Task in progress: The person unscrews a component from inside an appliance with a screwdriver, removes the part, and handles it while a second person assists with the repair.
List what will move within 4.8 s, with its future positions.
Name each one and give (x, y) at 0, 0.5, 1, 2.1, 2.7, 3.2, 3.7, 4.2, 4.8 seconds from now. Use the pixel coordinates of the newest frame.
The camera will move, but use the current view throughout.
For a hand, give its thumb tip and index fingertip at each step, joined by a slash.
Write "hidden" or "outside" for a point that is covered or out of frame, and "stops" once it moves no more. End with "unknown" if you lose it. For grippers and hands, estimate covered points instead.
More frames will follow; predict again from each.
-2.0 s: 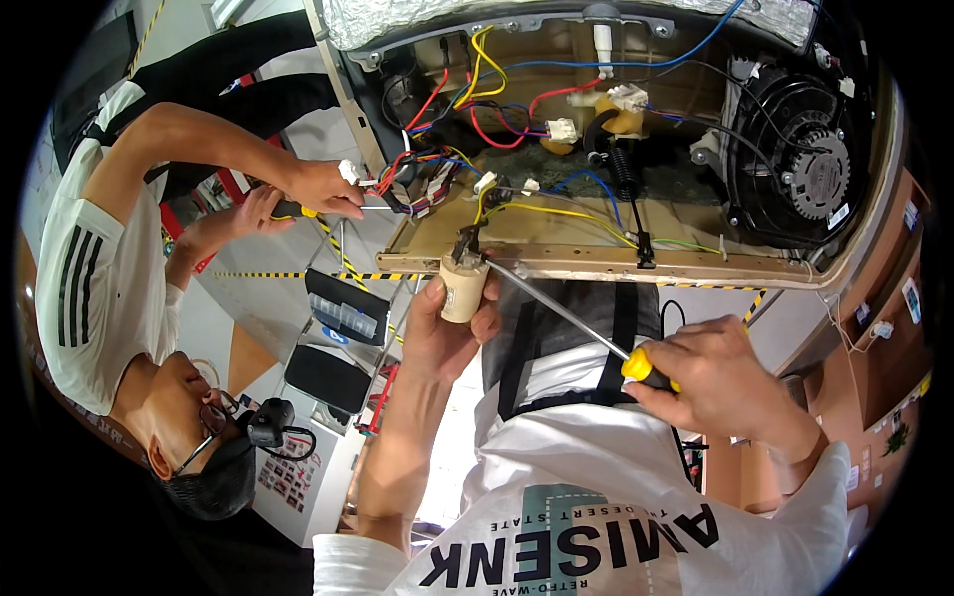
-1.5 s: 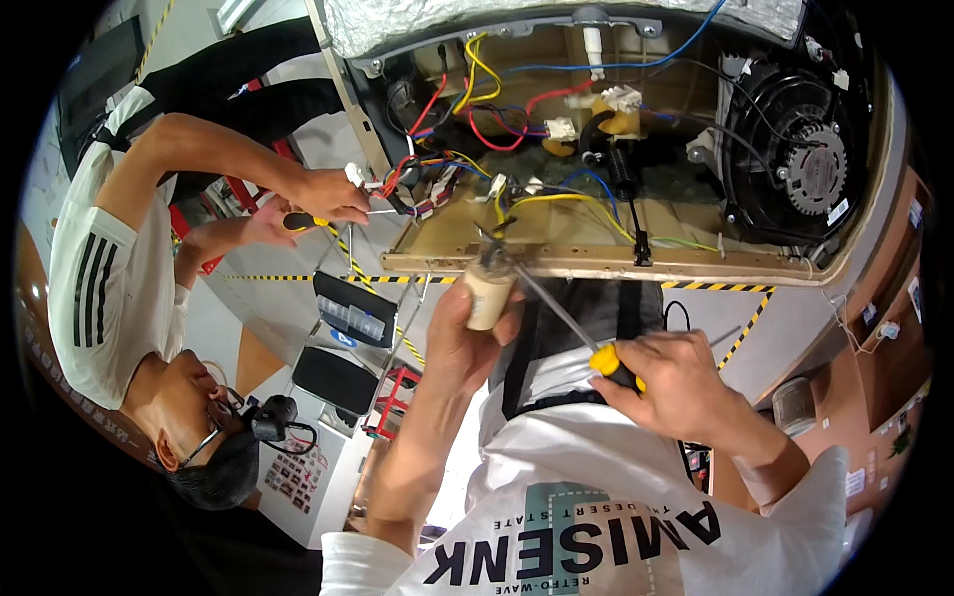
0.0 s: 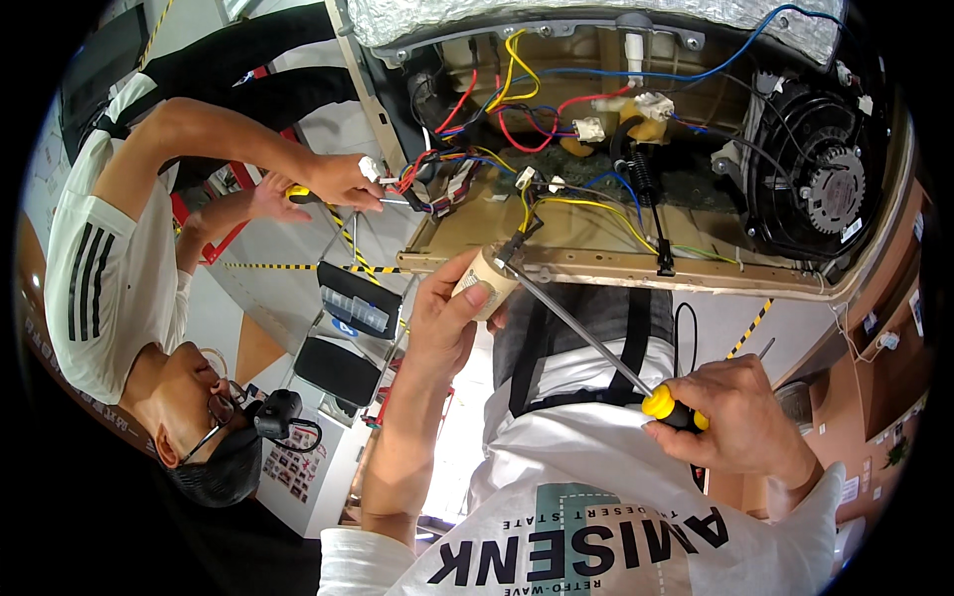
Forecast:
beige cylindrical capacitor: (484, 285) (482, 277) (484, 272) (421, 504) outside (407, 548) (391, 445) (393, 360) (371, 318)
long yellow and black screwdriver: (611, 358) (602, 344) (594, 339) (702, 348) (616, 471) (501, 505) (432, 448) (381, 366) (436, 378)
small yellow-handled screwdriver: (738, 381) (732, 368) hidden (764, 457) (695, 532) (556, 550) (450, 480) hidden hidden
left hand: (481, 290)/(503, 250) (484, 280)/(497, 242) (485, 269)/(490, 235) (501, 426)/(447, 383) (468, 522)/(398, 534) (449, 512)/(403, 517) (409, 423)/(388, 413) (401, 342)/(405, 337) (378, 306)/(379, 308)
right hand: (653, 429)/(673, 407) (649, 413)/(664, 392) (626, 406)/(644, 389) (693, 454)/(725, 424) (625, 516)/(664, 483) (537, 535)/(547, 521) (457, 474)/(461, 463) (392, 392)/(392, 379) (436, 399)/(443, 396)

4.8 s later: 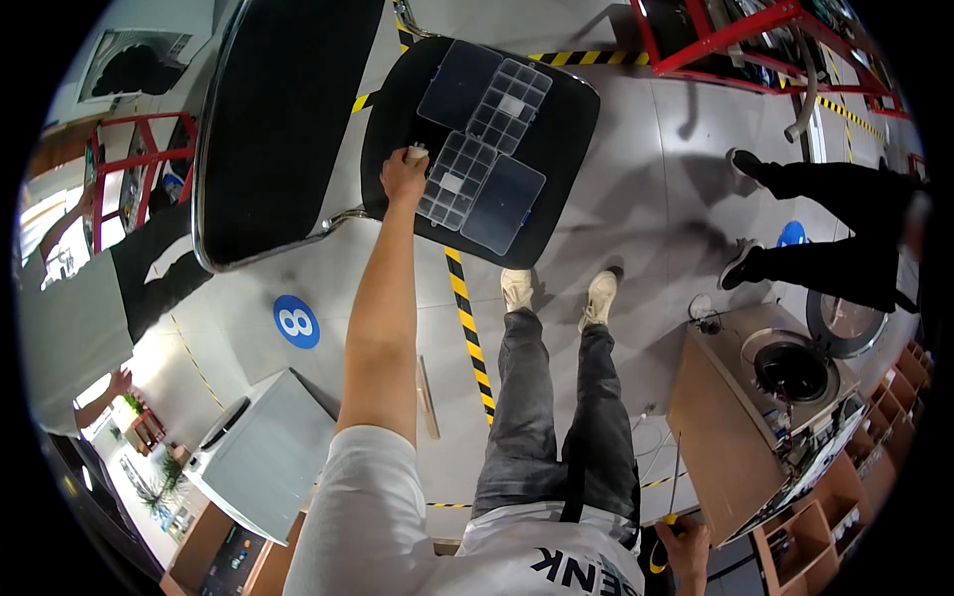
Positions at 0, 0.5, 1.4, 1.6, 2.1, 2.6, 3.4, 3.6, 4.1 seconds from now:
long yellow and black screwdriver: (671, 507) (648, 513) (660, 566) (657, 566) (660, 564) (665, 569) (675, 567) (678, 566) (685, 567)
left hand: (426, 157)/(406, 149) (454, 234)/(447, 234) (696, 549)/(683, 548) (760, 505)/(755, 497) (771, 463)/(763, 454) (777, 464)/(769, 465) (733, 510)/(729, 494) (733, 507)/(731, 492) (766, 505)/(773, 501)
right hand: (662, 528)/(672, 528) (627, 538)/(637, 541) (637, 589)/(634, 579) (632, 587)/(632, 581) (645, 588)/(638, 583) (654, 593)/(648, 589) (663, 591)/(658, 587) (665, 591)/(659, 586) (673, 590)/(664, 587)

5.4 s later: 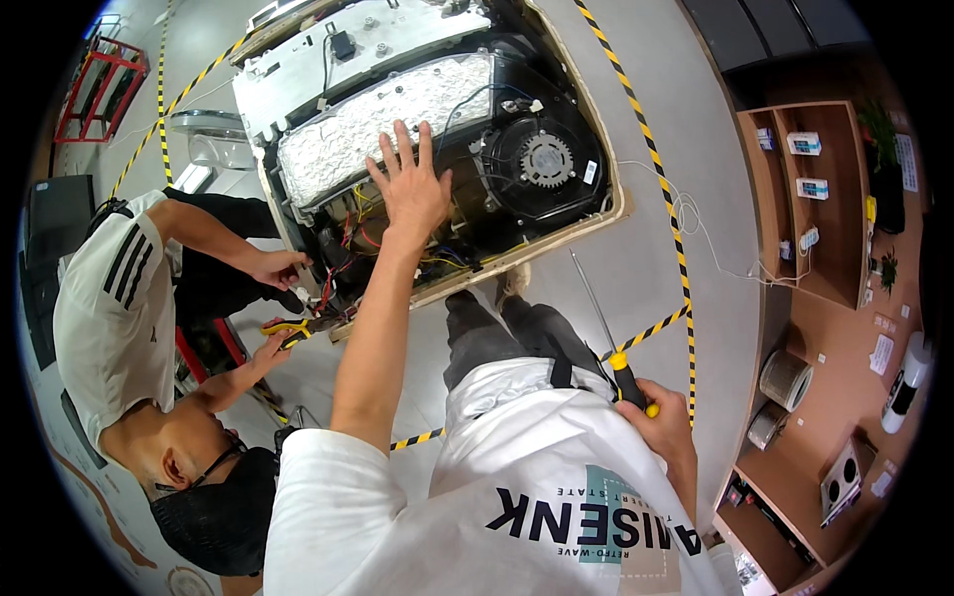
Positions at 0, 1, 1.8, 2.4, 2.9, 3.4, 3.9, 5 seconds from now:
long yellow and black screwdriver: (611, 343) (604, 311) (570, 358) (523, 429) (428, 496) (390, 503) (329, 470) (335, 446)
small yellow-handled screwdriver: hidden hidden hidden hidden (477, 521) (423, 521) (376, 469) (409, 470)
left hand: (447, 171)/(423, 123) (457, 292)/(434, 269) (413, 388)/(410, 386) (424, 456)/(423, 447) (403, 497)/(413, 476) (372, 500)/(380, 498) (317, 469)/(323, 467) (326, 445)/(332, 445)
right hand: (620, 407)/(633, 392) (624, 379)/(634, 356) (599, 413)/(607, 386) (552, 468)/(563, 440) (460, 524)/(464, 503) (418, 528)/(418, 504) (370, 472)/(376, 454) (393, 474)/(415, 474)

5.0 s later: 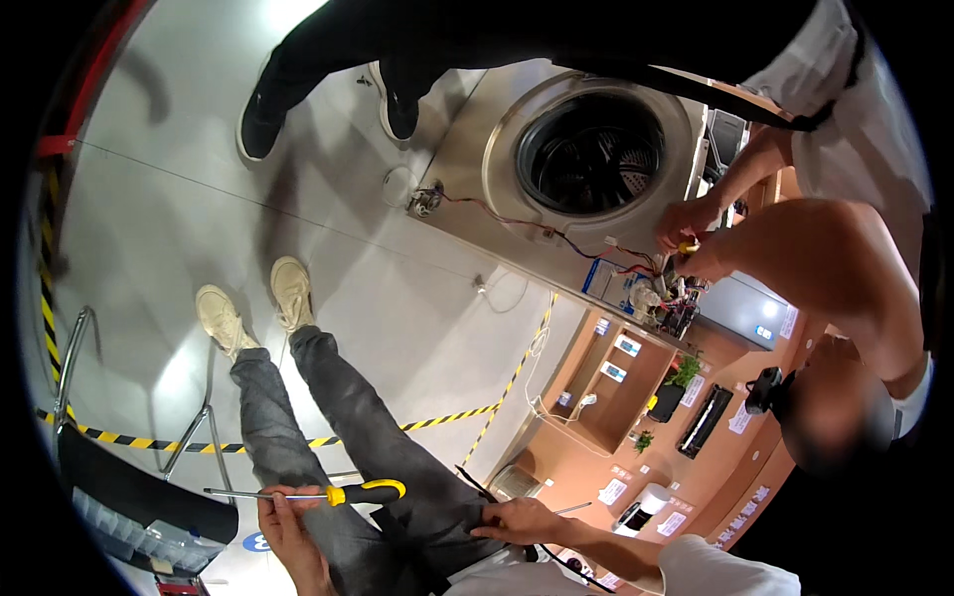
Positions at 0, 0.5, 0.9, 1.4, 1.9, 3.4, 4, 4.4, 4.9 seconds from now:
long yellow and black screwdriver: (310, 496) outside hidden hidden hidden hidden hidden outside (692, 501)
left hand: (271, 490)/(286, 489) outside unknown
right hand: (473, 534)/(493, 526) (505, 531)/(516, 515) (523, 526)/(527, 514) (524, 500)/(524, 489) (528, 503)/(528, 494) (534, 516)/(528, 505) (500, 501)/(494, 495) (551, 506)/(543, 498) (648, 529)/(655, 510)

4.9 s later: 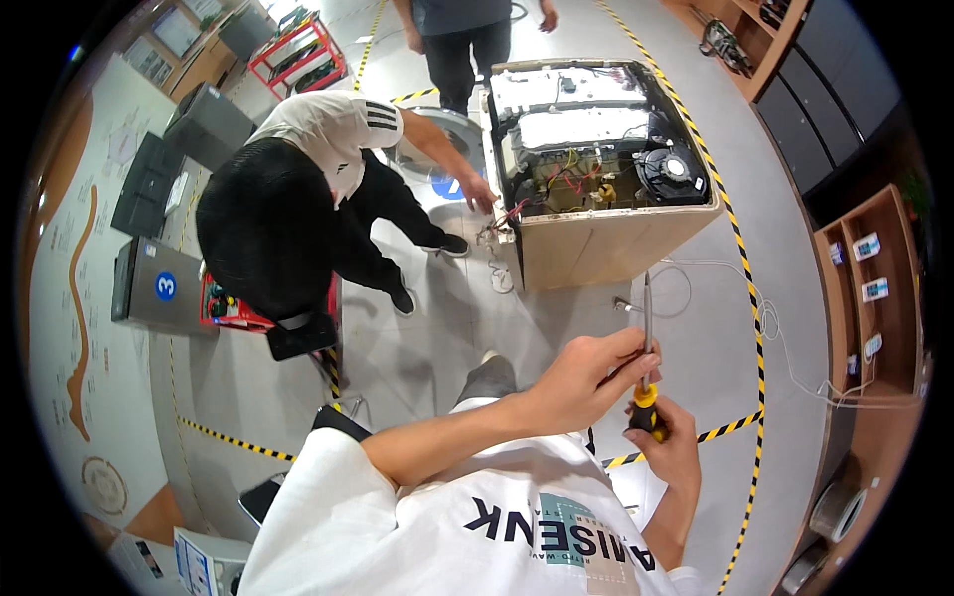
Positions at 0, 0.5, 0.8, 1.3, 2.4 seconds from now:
long yellow and black screwdriver: (647, 365) (719, 314) (719, 269) (710, 212) (663, 201)
left hand: (647, 366)/(649, 362) (525, 188)/(500, 181) (518, 170)/(490, 175) (525, 176)/(495, 180) (565, 198)/(547, 189)
right hand: (620, 435)/(634, 405) (707, 367)/(712, 363) (723, 315)/(726, 316) (729, 255)/(735, 252) (681, 240)/(692, 237)

